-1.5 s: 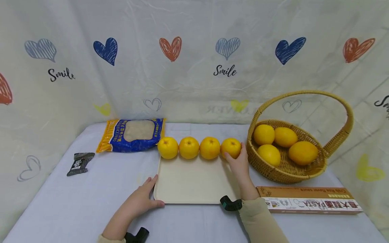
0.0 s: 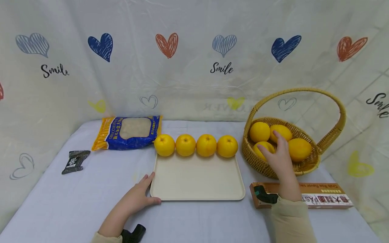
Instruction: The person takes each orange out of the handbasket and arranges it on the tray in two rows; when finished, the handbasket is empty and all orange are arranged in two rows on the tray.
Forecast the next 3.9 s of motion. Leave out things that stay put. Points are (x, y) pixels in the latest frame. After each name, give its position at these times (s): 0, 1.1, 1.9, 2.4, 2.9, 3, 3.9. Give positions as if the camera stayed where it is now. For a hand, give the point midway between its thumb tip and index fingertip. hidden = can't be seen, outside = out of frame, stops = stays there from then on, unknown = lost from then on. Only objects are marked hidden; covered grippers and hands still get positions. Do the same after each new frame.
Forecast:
orange: (263, 151) (263, 150) (270, 143) (256, 138) (226, 140) (221, 140) (177, 155)
right hand: (273, 137) (268, 145) (279, 137) (265, 136) (232, 140) (226, 140) (181, 151)

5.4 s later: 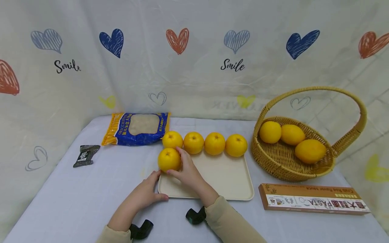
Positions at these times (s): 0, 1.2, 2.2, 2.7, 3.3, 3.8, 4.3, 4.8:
orange: (270, 132) (271, 132) (269, 131) (267, 135) (268, 137) (276, 133) (247, 140) (203, 153)
right hand: (176, 158) (283, 130) (275, 131) (275, 133) (276, 135) (283, 131) (253, 138) (209, 152)

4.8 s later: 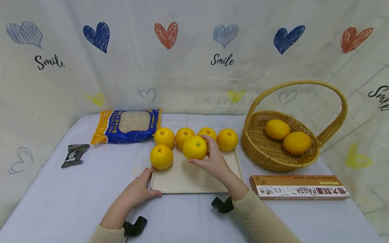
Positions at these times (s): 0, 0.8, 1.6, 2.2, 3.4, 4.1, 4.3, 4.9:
orange: (195, 148) (185, 155) stops
right hand: (200, 148) (190, 153) stops

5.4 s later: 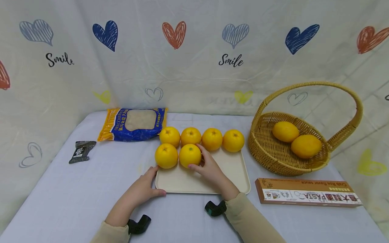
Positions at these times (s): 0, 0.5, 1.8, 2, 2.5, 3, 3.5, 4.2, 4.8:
right hand: (197, 154) (197, 153) (212, 147) (235, 138) (301, 131) (309, 136) (310, 139) (311, 142) (310, 143)

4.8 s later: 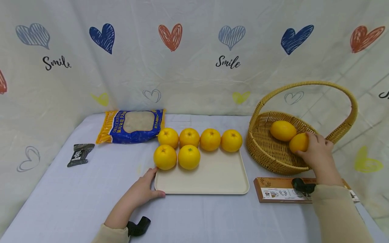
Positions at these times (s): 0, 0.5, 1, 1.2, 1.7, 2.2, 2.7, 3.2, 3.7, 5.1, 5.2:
orange: (300, 143) (300, 143) (305, 142) (303, 140) (293, 134) (272, 134) (239, 145) (221, 152) (214, 156) (211, 157) (211, 157)
right hand: (308, 141) (307, 141) (313, 139) (312, 138) (300, 134) (279, 133) (246, 142) (228, 150) (221, 155) stops

